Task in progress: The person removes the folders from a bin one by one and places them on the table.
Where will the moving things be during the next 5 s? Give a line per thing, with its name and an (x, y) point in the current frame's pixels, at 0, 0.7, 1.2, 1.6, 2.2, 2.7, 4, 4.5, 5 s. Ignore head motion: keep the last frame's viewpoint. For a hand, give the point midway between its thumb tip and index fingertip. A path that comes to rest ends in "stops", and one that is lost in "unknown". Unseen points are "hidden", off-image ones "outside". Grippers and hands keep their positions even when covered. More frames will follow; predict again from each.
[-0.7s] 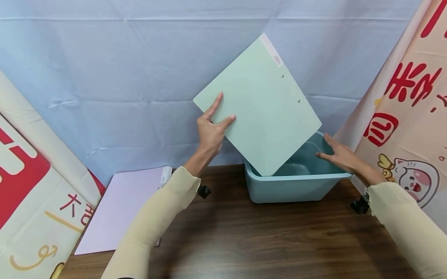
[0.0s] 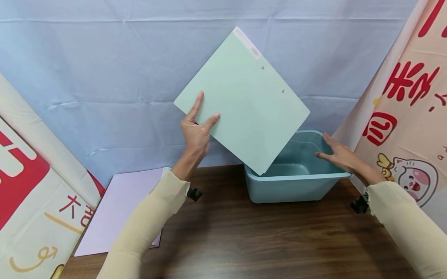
mint green folder: (244, 103) (223, 104) (207, 109) (195, 115) (183, 123) (177, 131) (185, 159) (191, 174) (197, 183)
left hand: (216, 103) (194, 104) (177, 110) (166, 114) (154, 119) (150, 124) (162, 138) (172, 149) (181, 153)

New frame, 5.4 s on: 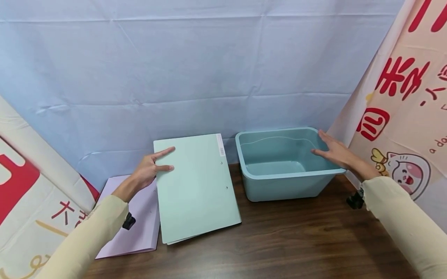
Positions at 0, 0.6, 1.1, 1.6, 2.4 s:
mint green folder: (197, 188) (201, 192) (203, 197) (205, 203) (203, 204)
left hand: (180, 158) (185, 163) (190, 167) (192, 173) (191, 177)

